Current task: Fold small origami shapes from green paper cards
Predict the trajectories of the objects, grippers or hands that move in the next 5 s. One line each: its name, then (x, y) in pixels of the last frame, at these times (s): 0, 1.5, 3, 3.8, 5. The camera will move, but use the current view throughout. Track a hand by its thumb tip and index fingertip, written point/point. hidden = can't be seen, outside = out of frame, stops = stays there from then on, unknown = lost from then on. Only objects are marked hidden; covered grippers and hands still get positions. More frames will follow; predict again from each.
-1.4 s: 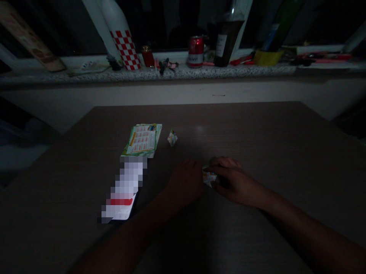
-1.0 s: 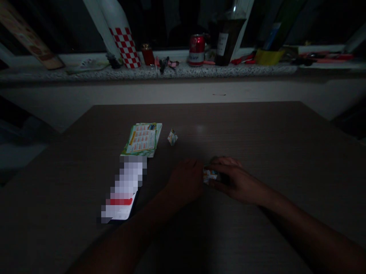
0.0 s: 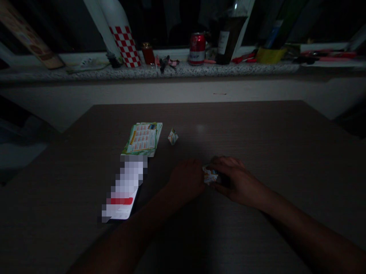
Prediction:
left hand: (202, 173)/(200, 173) (203, 174)/(200, 173) (205, 181)/(200, 175) (187, 173)/(192, 170) (206, 181)/(206, 180)
right hand: (214, 184)/(206, 171) (212, 183)/(204, 175) (213, 185)/(204, 175) (213, 186)/(204, 174) (217, 182)/(212, 183)

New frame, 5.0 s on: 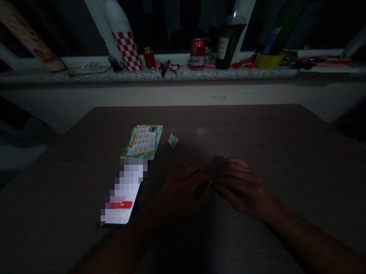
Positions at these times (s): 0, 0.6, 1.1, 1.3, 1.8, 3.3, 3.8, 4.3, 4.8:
green printed paper card: (210, 182) (212, 182) (212, 182) (210, 179) (212, 170) (209, 177) (210, 178) (209, 178) (208, 175)
left hand: (207, 185)/(207, 185) (211, 188)/(208, 190) (207, 183)/(205, 187) (202, 180)/(201, 183) (203, 177)/(205, 170) (202, 168)/(203, 159) (205, 187)/(211, 177) (206, 186)/(210, 181) (203, 185)/(205, 185)
right hand: (218, 186)/(213, 187) (219, 190)/(212, 191) (221, 190)/(215, 191) (223, 187)/(218, 191) (225, 175)/(223, 176) (221, 173)/(218, 174) (219, 180)/(214, 178) (217, 188)/(209, 179) (218, 185)/(211, 183)

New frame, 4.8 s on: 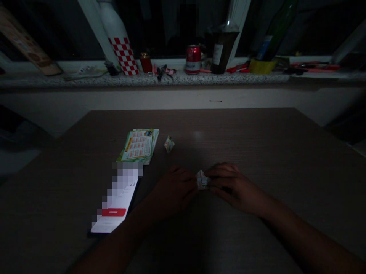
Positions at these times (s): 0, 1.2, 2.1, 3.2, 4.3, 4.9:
left hand: (198, 191)/(199, 191) (196, 195)/(196, 189) (196, 189)/(196, 187) (193, 189)/(186, 188) (195, 183)/(190, 185) (197, 184)/(190, 185)
right hand: (213, 191)/(206, 189) (211, 190)/(211, 193) (212, 188)/(213, 192) (208, 187)/(204, 187) (206, 183)/(204, 186) (205, 183)/(203, 185)

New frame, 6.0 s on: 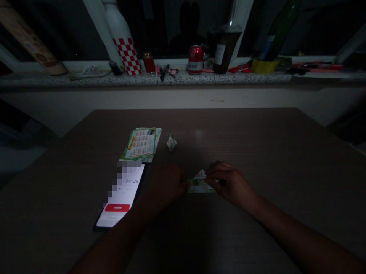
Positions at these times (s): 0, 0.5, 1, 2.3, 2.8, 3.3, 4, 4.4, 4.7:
green printed paper card: (200, 183) (203, 182) (206, 182) (206, 178) (205, 179) (203, 181) (207, 190) (211, 194) (212, 194)
left hand: (188, 182)/(185, 184) (199, 182)/(200, 186) (198, 182)/(199, 186) (208, 184)/(207, 177) (212, 185)/(207, 179) (210, 185)/(204, 178) (215, 189)/(208, 186) (215, 188)/(211, 189) (216, 188)/(212, 188)
right hand: (207, 181)/(205, 181) (206, 183)/(204, 180) (214, 183)/(206, 179) (210, 183)/(206, 167) (212, 184)/(212, 170) (213, 180)/(208, 163) (216, 176)/(219, 183) (222, 174)/(223, 183) (221, 173)/(221, 184)

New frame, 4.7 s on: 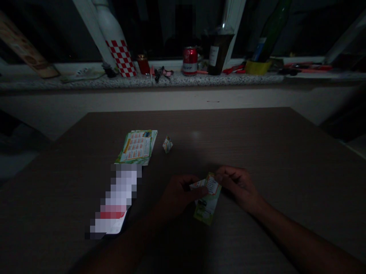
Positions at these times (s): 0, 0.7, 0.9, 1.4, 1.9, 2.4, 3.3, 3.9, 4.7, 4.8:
green printed paper card: (207, 197) (209, 195) (208, 192) (203, 180) (199, 173) (199, 172) (200, 182) (201, 201) (197, 205) (197, 205)
left hand: (211, 191)/(207, 190) (209, 187)/(205, 184) (207, 185)/(203, 182) (200, 177)/(196, 176) (196, 176)/(191, 169) (190, 177)/(182, 159) (202, 182)/(202, 183) (207, 193)/(205, 197) (206, 197)/(204, 199) (206, 196)/(204, 199)
right hand: (215, 176)/(216, 187) (208, 190)/(206, 197) (206, 194)/(203, 199) (204, 199)/(204, 201) (212, 178)/(214, 180) (213, 178)/(218, 186) (215, 180)/(213, 176) (215, 186)/(215, 192) (208, 196)/(210, 203) (208, 196)/(210, 202)

